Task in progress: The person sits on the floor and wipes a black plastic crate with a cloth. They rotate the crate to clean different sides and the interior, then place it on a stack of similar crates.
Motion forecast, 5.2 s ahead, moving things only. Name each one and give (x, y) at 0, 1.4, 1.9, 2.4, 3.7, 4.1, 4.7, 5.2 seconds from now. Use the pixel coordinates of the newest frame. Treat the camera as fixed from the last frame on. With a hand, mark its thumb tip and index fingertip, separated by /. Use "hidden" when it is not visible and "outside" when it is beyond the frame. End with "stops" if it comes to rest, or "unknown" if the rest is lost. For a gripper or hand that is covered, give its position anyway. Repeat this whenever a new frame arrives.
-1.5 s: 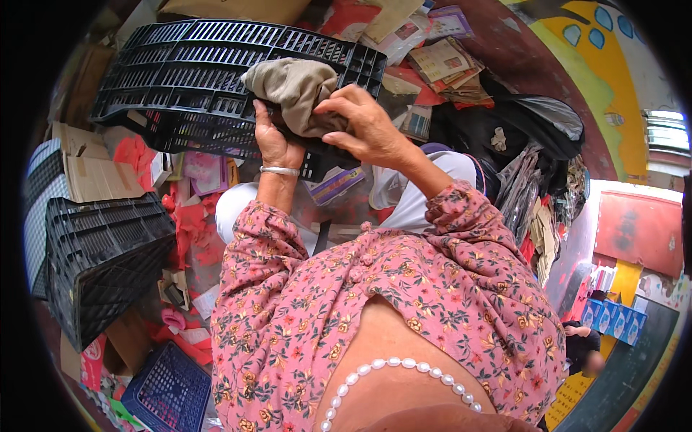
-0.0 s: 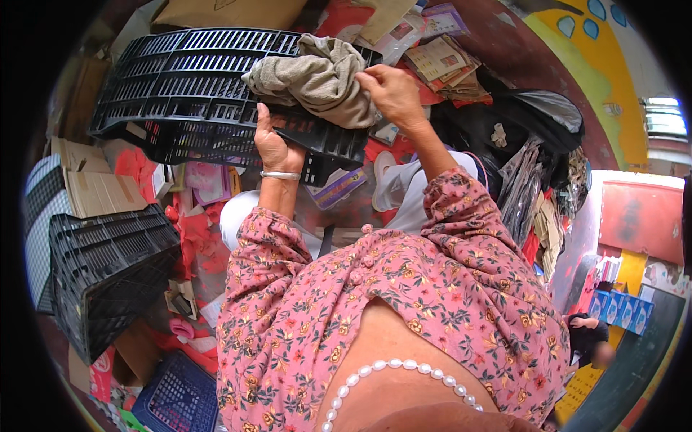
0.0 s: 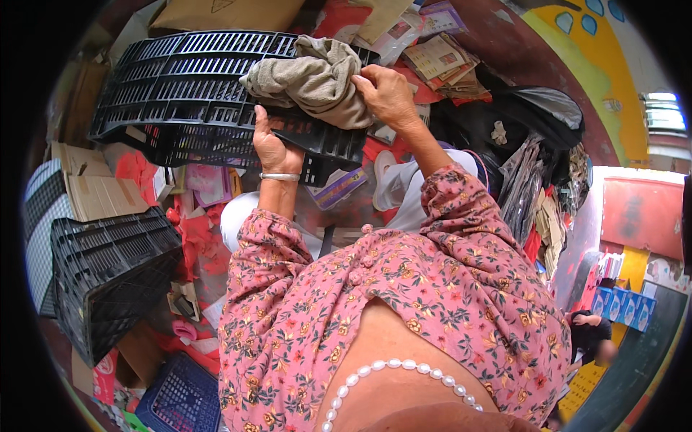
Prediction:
beige cloth: (314, 81) (317, 79) (318, 78) (320, 82) (314, 75) (317, 69) (327, 76) (320, 75)
left hand: (253, 108)/(279, 98) (254, 108)/(279, 100) (258, 106)/(284, 97) (259, 106)/(286, 94) (254, 104)/(282, 89) (256, 103)/(283, 88) (273, 103)/(301, 90) (266, 103)/(296, 90)
right hand: (356, 77)/(362, 75) (371, 57)/(368, 51) (375, 83)/(370, 55) (379, 72)/(370, 68) (376, 91)/(380, 80) (385, 56)/(374, 41) (385, 67)/(372, 48) (382, 69)/(367, 50)

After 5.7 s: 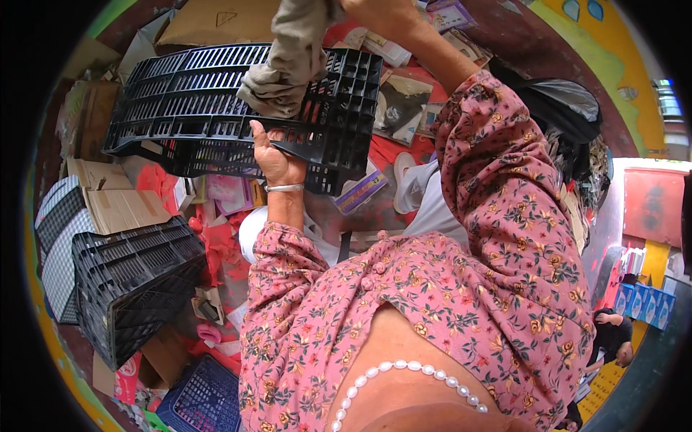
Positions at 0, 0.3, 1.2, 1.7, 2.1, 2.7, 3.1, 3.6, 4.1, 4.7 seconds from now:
black slotted plastic crate: (238, 108) (235, 114) (239, 126) (240, 124) (242, 127) (237, 125) (240, 119) (237, 117) (241, 119) (233, 128)
beige cloth: (290, 59) (299, 74) (313, 90) (303, 98) (366, 99) (343, 95) (332, 88) (360, 94) (330, 92) (346, 100)
left hand: (247, 123)/(279, 101) (252, 120)/(281, 99) (259, 119)/(289, 101) (265, 119)/(289, 104) (261, 118)/(287, 99) (262, 116)/(290, 98) (263, 112)/(288, 95) (264, 110)/(289, 93) (265, 112)/(293, 94) (266, 116)/(292, 98)
right hand: outside (371, 65)/(360, 49) (372, 70)/(371, 64) (332, 111)/(345, 107) (391, 123)/(400, 94) (386, 177)/(389, 144) (402, 149)/(406, 145) (416, 132)/(413, 102) (383, 157)/(369, 132) (373, 165)/(366, 134)

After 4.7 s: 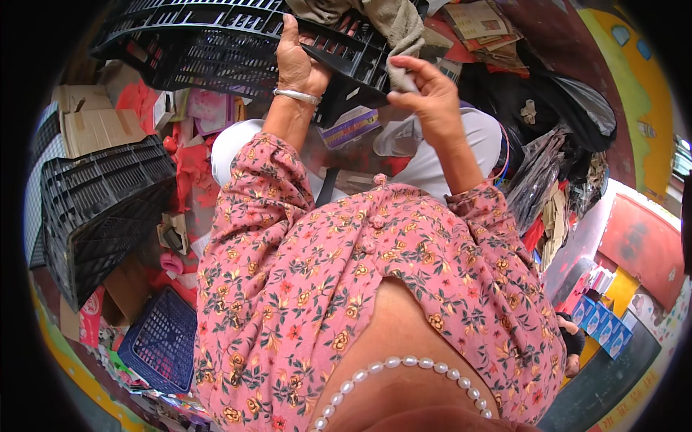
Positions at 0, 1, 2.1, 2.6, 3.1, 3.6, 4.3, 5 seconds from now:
black slotted plastic crate: (240, 24) (245, 28) (253, 22) (247, 33) (262, 7) (252, 10) (243, 11) (257, 8)
beige cloth: (387, 17) (388, 21) (374, 14) (408, 38) (371, 9) (396, 6) (333, 2) outside
left hand: (285, 15)/(319, 5) (295, 18)/(321, 9) (301, 19)/(330, 17) (307, 33)/(318, 32) (294, 38)/(323, 33) (299, 35)/(319, 28) (320, 60)/(309, 52) (308, 55)/(327, 22)
right hand: (397, 94)/(399, 59) (400, 87)/(386, 55) (351, 89)/(334, 55) (425, 21)/outside (348, 111)/(325, 83) outside (338, 10)/outside outside

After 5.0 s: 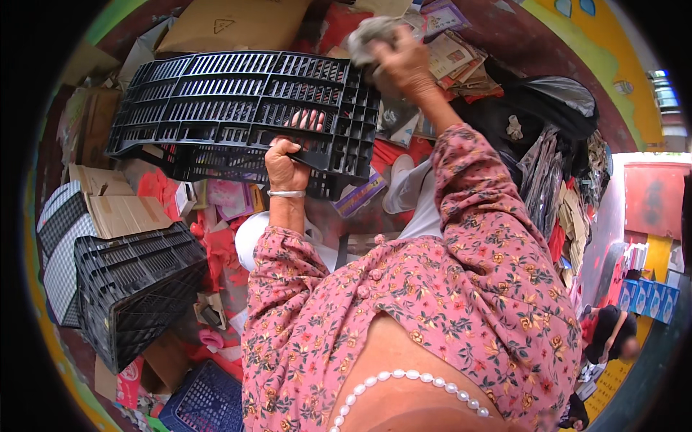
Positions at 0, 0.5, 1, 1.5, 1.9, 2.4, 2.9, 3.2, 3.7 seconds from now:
beige cloth: (373, 43) (406, 53) (317, 134) (319, 135) (320, 135) (323, 137) (318, 141) (318, 134) (313, 141)
left hand: (294, 147)/(302, 113) (301, 139)/(308, 111) (261, 139)/(285, 120) (265, 139)/(283, 121) (268, 140)/(287, 120) (274, 142)/(291, 123) (265, 141)/(285, 122) stops
right hand: (376, 45)/(385, 36) (408, 26)/(412, 23) (406, 81)/(396, 71) (380, 58)/(383, 49) (391, 85)/(376, 72) (386, 90)/(375, 84) (397, 128)/(393, 123) (381, 54)/(378, 50) (360, 113)/(350, 107)

